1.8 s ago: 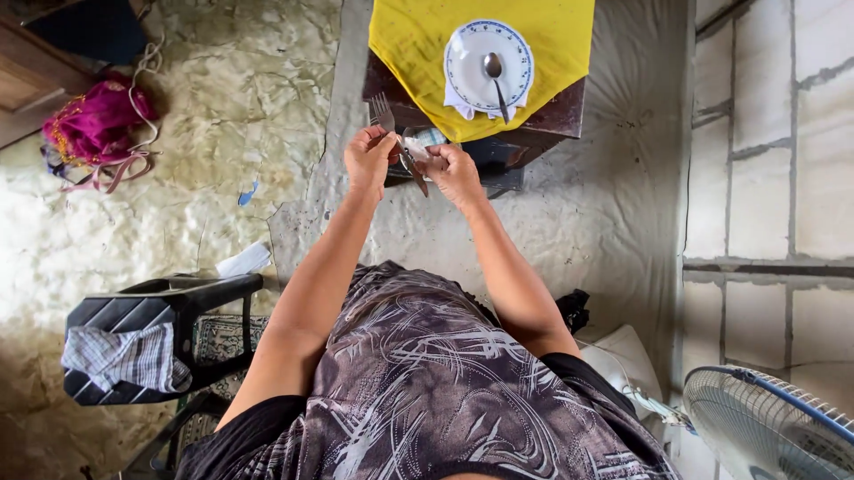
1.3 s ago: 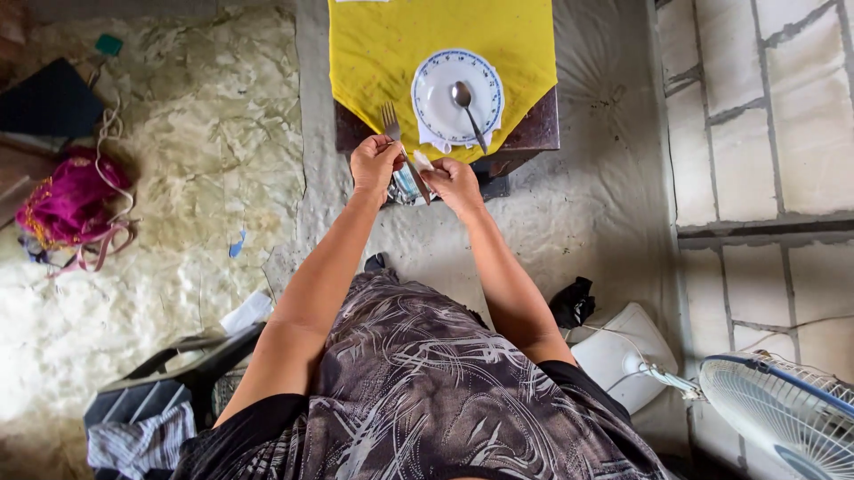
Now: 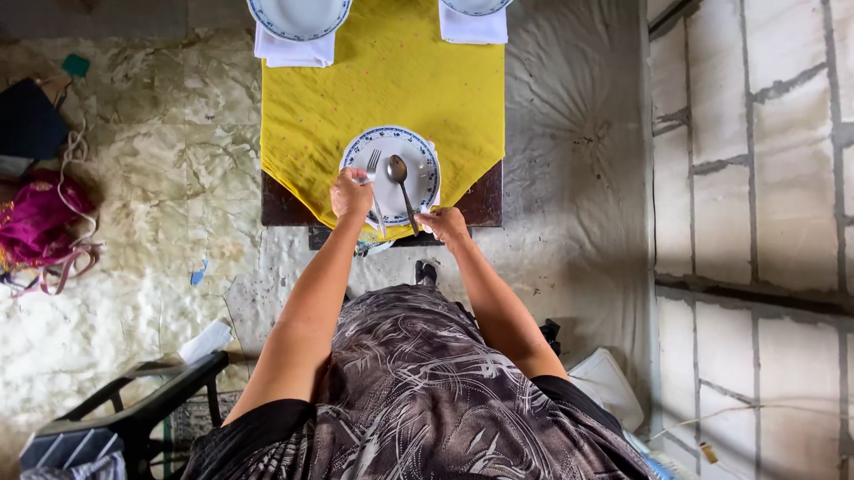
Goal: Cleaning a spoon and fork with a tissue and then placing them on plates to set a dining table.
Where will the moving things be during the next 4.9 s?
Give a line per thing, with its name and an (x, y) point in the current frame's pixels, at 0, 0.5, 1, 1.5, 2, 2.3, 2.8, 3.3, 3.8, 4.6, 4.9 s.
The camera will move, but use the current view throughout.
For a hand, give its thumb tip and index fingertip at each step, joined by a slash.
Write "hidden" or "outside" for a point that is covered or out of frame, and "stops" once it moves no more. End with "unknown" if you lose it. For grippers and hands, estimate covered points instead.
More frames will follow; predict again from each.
white tissue: (426, 219) (421, 228) (428, 226) (435, 193) (352, 236) (292, 272) (228, 315) (176, 325) (176, 373) outside outside
left hand: (373, 184)/(363, 176) (372, 182)/(363, 176) (374, 193)/(368, 189) (362, 214)/(354, 211) (296, 286)/(292, 283) (245, 332)/(241, 327) (196, 378)/(196, 371) (174, 389)/(173, 385) (204, 432)/(204, 431) outside outside
right hand: (414, 216)/(424, 224) (411, 224)/(420, 229) (419, 221)/(431, 226) (429, 188)/(428, 186) (347, 243)/(343, 231) (287, 279)/(285, 271) (221, 323)/(215, 313) (171, 330)/(165, 325) (175, 385)/(173, 381) outside outside

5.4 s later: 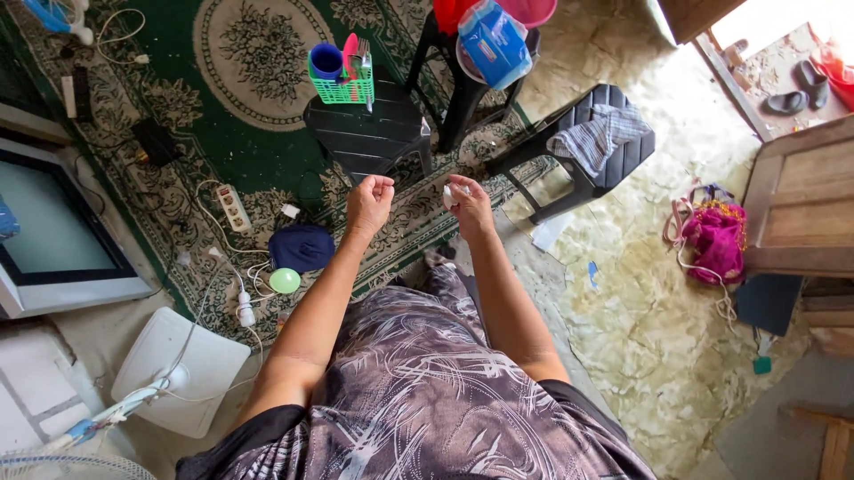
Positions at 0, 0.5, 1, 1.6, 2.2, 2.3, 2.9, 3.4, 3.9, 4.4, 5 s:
white tissue: (452, 195) (426, 125) (418, 79) (403, 65) (390, 53) (388, 51) (375, 40) (395, 8) (415, 27) (465, 55) (577, 128)
metal spoon: hidden hidden hidden hidden hidden hidden hidden (369, 20) (398, 23) (440, 40) (541, 122)
left hand: (391, 185)/(391, 183) (362, 126)/(358, 123) (361, 69)/(354, 65) (353, 56)/(345, 49) (348, 48)/(341, 34) (348, 48)/(342, 34) (349, 48)/(344, 35) (349, 28)/(344, 15) (382, 34)/(384, 35) (414, 51)/(421, 58) (519, 121)/(522, 128)
right hand: (452, 182)/(452, 177) (425, 114)/(426, 118) (409, 66)/(410, 67) (394, 57)/(395, 55) (370, 62)/(370, 49) (369, 60)/(368, 54) (368, 38)/(364, 32) outside (420, 10)/(421, 12) (466, 41)/(476, 42) (589, 134)/(598, 133)

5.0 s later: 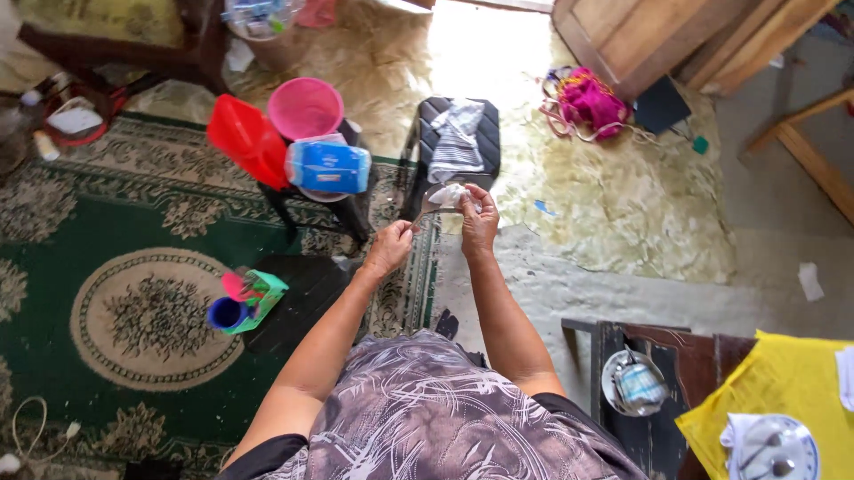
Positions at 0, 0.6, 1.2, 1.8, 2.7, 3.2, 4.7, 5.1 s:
white tissue: (451, 196) (585, 186) (620, 185) (639, 169) (714, 205) (834, 230) outside outside
metal spoon: (423, 213) (549, 196) (585, 185) (600, 177) (685, 206) (791, 230) outside outside
left hand: (409, 230)/(415, 229) (528, 214)/(530, 215) (560, 195)/(563, 198) (579, 180)/(580, 188) (672, 204)/(669, 214) (778, 227)/(774, 237) outside outside
right hand: (463, 193)/(466, 185) (597, 192)/(600, 184) (622, 180)/(630, 172) (645, 173)/(653, 164) (723, 215)/(734, 208) (845, 242)/outside outside outside

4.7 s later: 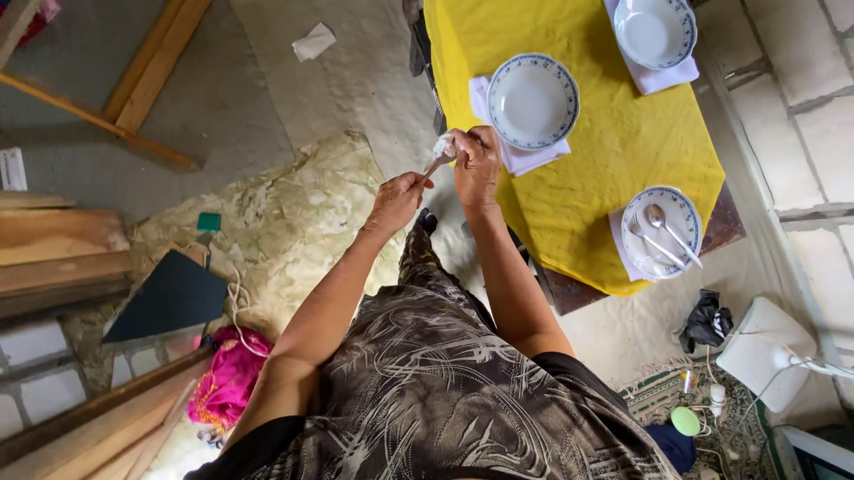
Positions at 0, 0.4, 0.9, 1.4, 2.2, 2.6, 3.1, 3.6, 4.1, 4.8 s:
white tissue: (446, 145) (486, 37) outside outside outside outside outside outside outside outside
metal spoon: (432, 167) (467, 66) (513, 32) outside (533, 4) outside outside outside outside (526, 9)
left hand: (424, 182)/(429, 189) (459, 76)/(462, 90) (501, 38)/(501, 51) (506, 0)/(505, 14) (516, 2)/(515, 15) outside/(513, 11) outside outside/(498, 6) outside (505, 2)/(504, 16)
right hand: (462, 146)/(454, 131) (501, 37)/(497, 24) outside outside outside outside outside outside outside outside

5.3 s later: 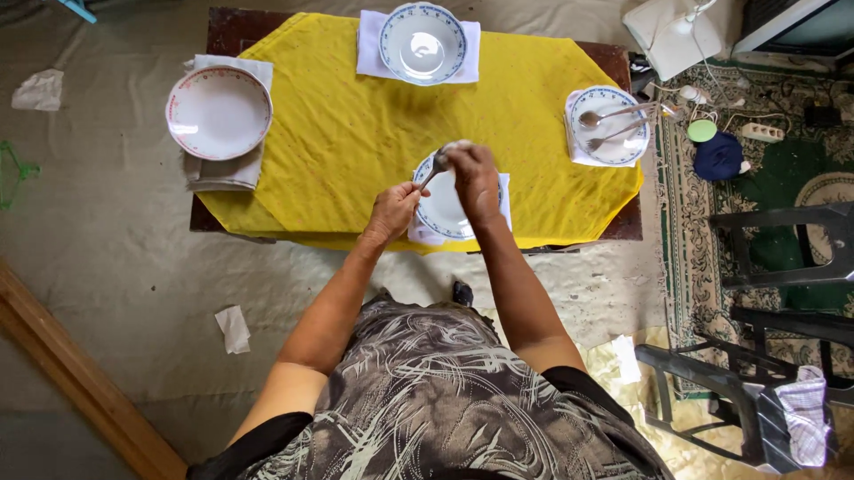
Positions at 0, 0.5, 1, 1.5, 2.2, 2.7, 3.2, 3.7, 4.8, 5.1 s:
white tissue: (455, 149) (485, 141) (514, 126) (529, 127) (503, 113) (460, 128) (453, 141) (448, 151) (451, 192) (467, 219)
metal spoon: (431, 175) (464, 163) (488, 158) (505, 157) (470, 145) (449, 147) (446, 157) (463, 150) (453, 166) (460, 173)
left hand: (419, 193)/(428, 196) (455, 178)/(462, 179) (479, 172)/(487, 169) (493, 176)/(500, 173) (456, 162)/(466, 171) (436, 167)/(435, 171) (431, 176)/(431, 178) (438, 176)/(440, 180) (447, 168)/(446, 171) (450, 166)/(450, 168)
right hand: (452, 159)/(446, 152) (483, 147)/(483, 136) (512, 132)/(513, 125) (527, 127)/(531, 123) (507, 115)/(509, 108) (459, 139)/(456, 128) (454, 149)/(458, 140) (454, 151)/(459, 152) (453, 193)/(451, 188) (470, 216)/(467, 214)

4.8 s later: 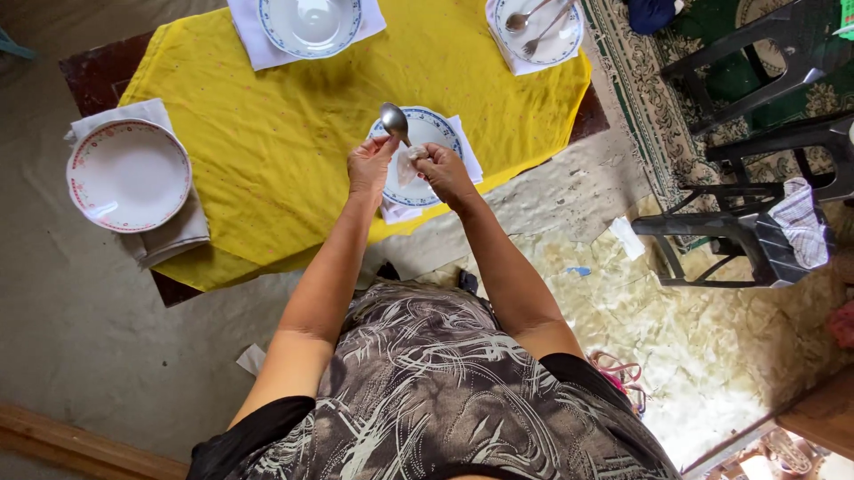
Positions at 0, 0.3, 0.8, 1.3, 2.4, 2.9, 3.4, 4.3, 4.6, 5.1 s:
white tissue: (410, 161) (436, 181) (458, 188) (465, 194) (532, 195) (607, 210) (714, 218) (832, 133) outside outside
metal spoon: (400, 132) (410, 136) (436, 149) (432, 155) (432, 155) (432, 155) (432, 155) hidden hidden hidden
left hand: (396, 137)/(396, 139) (397, 133)/(398, 135) (396, 175)/(396, 170) (404, 191)/(404, 186) (466, 162)/(469, 157) (550, 163)/(553, 160) (679, 162)/(682, 159) (813, 75)/(812, 75) (840, 37)/(841, 37) outside
right hand: (413, 161)/(408, 157) (438, 176)/(434, 175) (460, 180)/(455, 182) (465, 187)/(461, 181) (540, 194)/(544, 183) (627, 208)/(621, 201) (728, 213)/(732, 213) (845, 132)/(848, 133) outside outside

